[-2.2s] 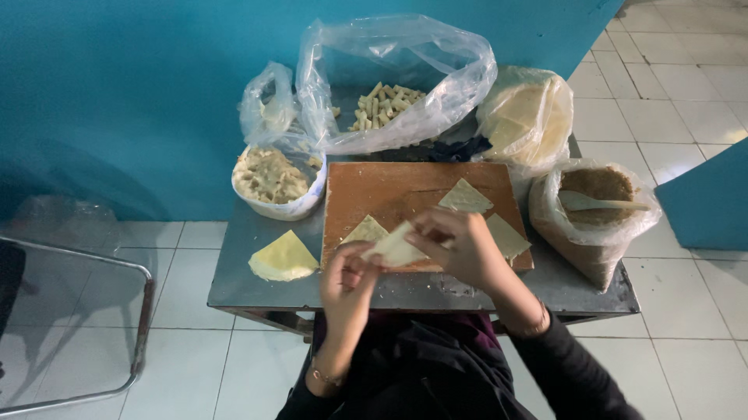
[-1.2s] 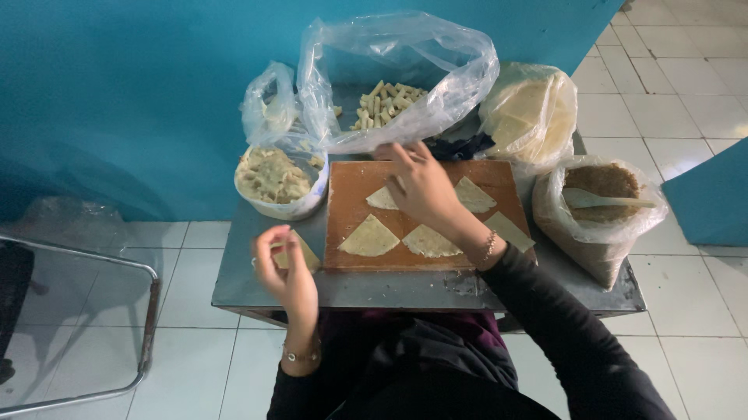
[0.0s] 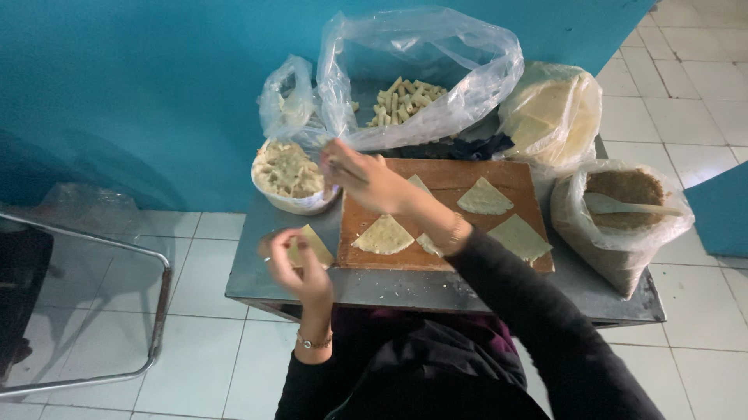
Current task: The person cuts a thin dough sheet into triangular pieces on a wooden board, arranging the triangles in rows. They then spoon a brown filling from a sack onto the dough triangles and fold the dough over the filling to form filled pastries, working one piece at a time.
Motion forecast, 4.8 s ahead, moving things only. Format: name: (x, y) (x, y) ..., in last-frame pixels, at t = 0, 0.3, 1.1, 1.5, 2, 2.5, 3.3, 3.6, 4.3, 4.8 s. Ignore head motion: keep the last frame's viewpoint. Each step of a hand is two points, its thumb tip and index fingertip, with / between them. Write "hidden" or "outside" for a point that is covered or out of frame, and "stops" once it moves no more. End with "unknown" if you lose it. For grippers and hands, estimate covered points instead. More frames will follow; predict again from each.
left hand: (307, 237)/(304, 231) (375, 255)/(381, 242) (383, 258)/(389, 243) (383, 260)/(384, 248) (383, 257)/(390, 245) (391, 252)/(393, 244) (448, 273)/(450, 249) (446, 274)/(450, 250) (445, 276)/(447, 252) (442, 271)/(449, 251)
right hand: (331, 173)/(327, 159) (419, 218)/(408, 187) (423, 237)/(395, 208) (407, 254)/(388, 235) (423, 234)/(396, 207) (477, 240)/(460, 209) (472, 249)/(466, 221) (451, 269)/(448, 239) (444, 277)/(452, 247) (459, 276)/(470, 220)

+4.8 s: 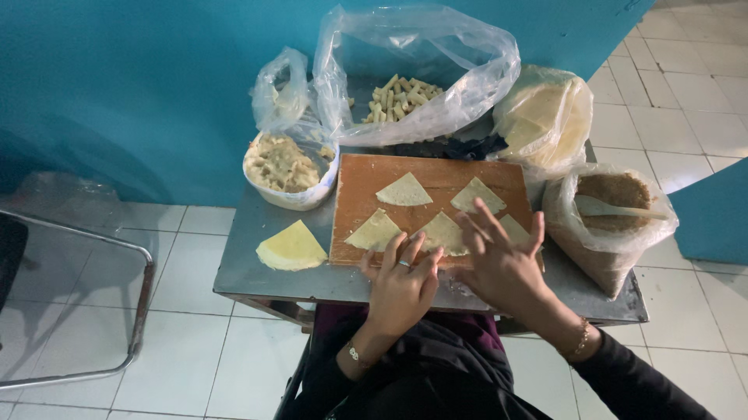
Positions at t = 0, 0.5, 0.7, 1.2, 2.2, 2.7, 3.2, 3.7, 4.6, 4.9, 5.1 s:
left hand: (433, 269)/(440, 250) (467, 283)/(471, 256) (492, 292)/(498, 258) (493, 292)/(499, 253) (491, 291)/(498, 255) (490, 291)/(500, 254) (489, 292)/(501, 254) (489, 294)/(508, 264) (489, 292)/(509, 266) (486, 293)/(505, 266) (485, 293)/(501, 270)
right hand: (449, 275)/(462, 219) (533, 244)/(536, 229) (536, 249)/(533, 234) (532, 259)/(531, 237) (508, 257)/(515, 216) (519, 258)/(529, 243) (526, 259)/(532, 232) (519, 269)/(524, 243) (519, 277)/(519, 249) (522, 293)/(518, 257) (509, 291)/(508, 248)

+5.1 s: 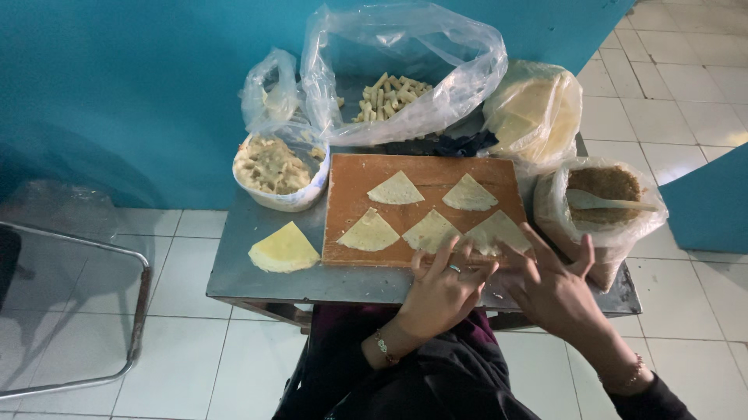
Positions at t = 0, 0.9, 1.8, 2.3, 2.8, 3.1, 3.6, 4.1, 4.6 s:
left hand: (481, 289)/(496, 265) (477, 288)/(491, 266) (478, 290)/(491, 268) (477, 291)/(489, 267) (479, 292)/(478, 281) (478, 297)/(479, 274) (480, 297)/(481, 260) (482, 292)/(482, 274) (465, 243)/(464, 220)
right hand: (504, 286)/(502, 243) (492, 291)/(497, 243) (498, 287)/(521, 248) (456, 195)/(453, 176) (295, 175)/(299, 167) (288, 180)/(289, 170) (286, 192)/(277, 175) (334, 168)/(332, 148) (500, 194)/(490, 162)

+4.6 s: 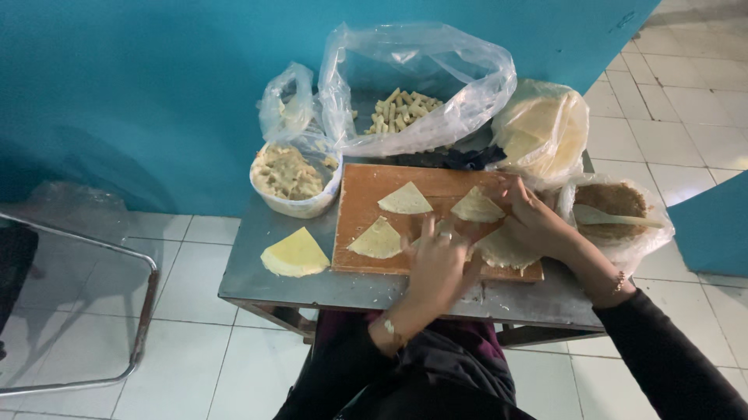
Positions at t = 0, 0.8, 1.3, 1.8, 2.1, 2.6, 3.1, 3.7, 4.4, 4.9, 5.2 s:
left hand: (471, 255)/(470, 233) (478, 234)/(466, 225) (476, 233)/(469, 217) (470, 231)/(468, 221) (475, 236)/(470, 217) (467, 234)/(470, 221) (465, 238)/(465, 233) (464, 237)/(469, 219) (473, 237)/(469, 222) (473, 236)/(467, 217) (464, 238)/(462, 229)
right hand: (507, 208)/(497, 177) (499, 223)/(482, 204) (490, 235)/(479, 194) (498, 218)/(476, 188) (502, 212)/(484, 186) (504, 223)/(488, 190) (488, 233)/(478, 196) (494, 213)/(487, 186) (514, 217)/(498, 200) (515, 214)/(498, 195) (502, 219)/(484, 191)

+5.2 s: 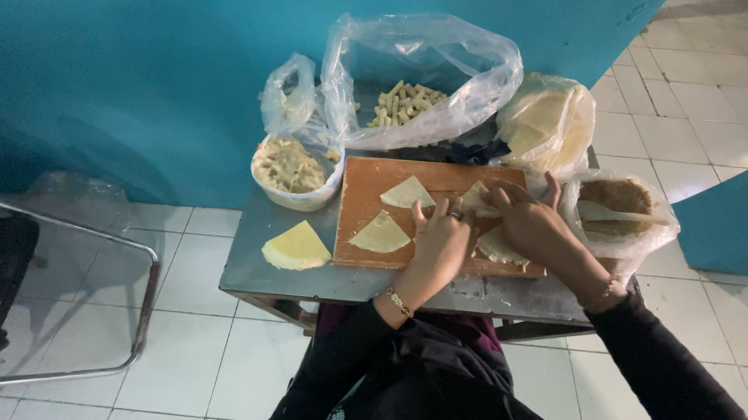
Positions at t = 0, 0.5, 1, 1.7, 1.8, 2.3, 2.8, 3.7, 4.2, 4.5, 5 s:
left hand: (466, 233)/(464, 224) (432, 259)/(434, 245) (448, 294)/(447, 289) (449, 289)/(447, 287) (447, 281)/(447, 277) (431, 233)/(415, 204) (431, 226)/(417, 209) (420, 221)/(415, 209) (419, 223)/(415, 210) (417, 225)/(415, 212) (416, 225)/(414, 219)
right hand: (504, 214)/(487, 186) (496, 218)/(489, 189) (341, 183)/(325, 169) (279, 163)/(284, 157) (301, 146)/(296, 144) (422, 162)/(416, 159) (426, 198)/(415, 173) (438, 194)/(430, 177) (446, 196)/(427, 168) (446, 199)/(420, 178) (439, 196)/(417, 176)

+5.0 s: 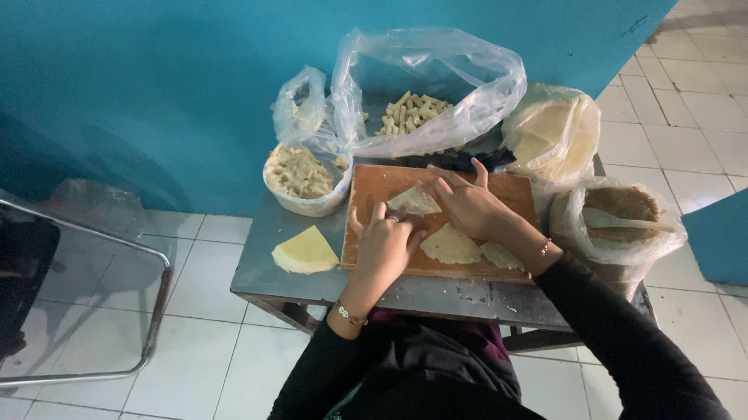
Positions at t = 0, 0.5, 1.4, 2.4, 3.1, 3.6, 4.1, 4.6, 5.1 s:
white plastic spoon: (623, 222) (623, 222) (623, 222) (623, 222) (623, 222) (623, 222) (616, 203) (619, 214) (635, 216)
left hand: (422, 232)/(421, 226) (396, 233)/(393, 230) (264, 250)/(276, 252) (266, 241)/(277, 247) (267, 242)/(279, 248) (262, 239)/(272, 248) stops
right hand: (446, 203)/(424, 184) (444, 211)/(427, 178) (367, 222)/(344, 209) (342, 237)/(342, 211) (418, 260)/(412, 240) (678, 257)/(694, 264) (655, 202)/(663, 208) (660, 210)/(662, 210) (683, 207)/(673, 214)

